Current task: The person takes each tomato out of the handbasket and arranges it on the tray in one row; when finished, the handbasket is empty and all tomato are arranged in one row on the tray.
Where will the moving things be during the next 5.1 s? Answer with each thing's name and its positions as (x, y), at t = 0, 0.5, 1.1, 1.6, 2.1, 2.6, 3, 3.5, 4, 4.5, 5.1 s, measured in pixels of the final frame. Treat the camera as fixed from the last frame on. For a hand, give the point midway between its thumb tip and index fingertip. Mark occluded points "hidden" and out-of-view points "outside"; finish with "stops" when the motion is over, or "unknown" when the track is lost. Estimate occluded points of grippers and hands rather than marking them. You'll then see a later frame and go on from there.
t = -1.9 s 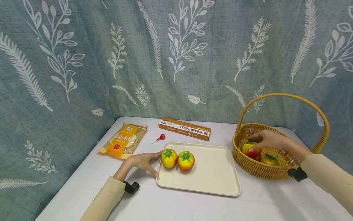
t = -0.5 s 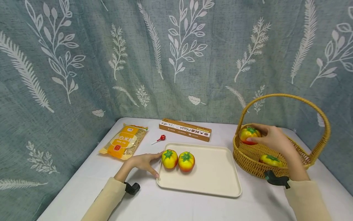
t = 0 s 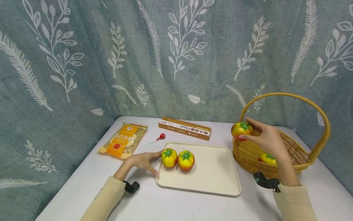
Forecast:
yellow-red tomato: (242, 131) (227, 137) (209, 157) (206, 163) (209, 163) (204, 162) stops
right hand: (245, 126) (230, 133) (211, 151) (206, 157) (211, 157) (210, 157) (209, 157) (210, 156) (211, 155) (215, 150) (230, 141)

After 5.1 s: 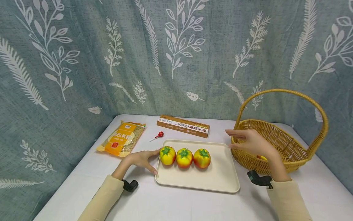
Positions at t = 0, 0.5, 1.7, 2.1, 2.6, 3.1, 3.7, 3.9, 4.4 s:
yellow-red tomato: (265, 158) (265, 158) (265, 158) (265, 158) (265, 158) (268, 157) (268, 157) (269, 154) (270, 148)
right hand: (229, 138) (242, 134) (261, 140) (263, 144) (262, 146) (263, 150) (265, 151) (265, 148) (266, 141)

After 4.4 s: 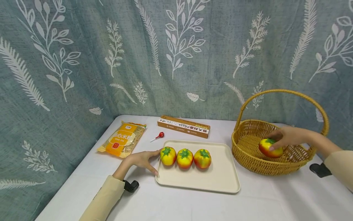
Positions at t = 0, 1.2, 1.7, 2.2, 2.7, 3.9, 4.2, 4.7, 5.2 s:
yellow-red tomato: (271, 148) (263, 143) (253, 144) (241, 144) (230, 151) (222, 160) stops
right hand: (267, 141) (261, 137) (252, 138) (241, 140) (230, 147) (220, 155) stops

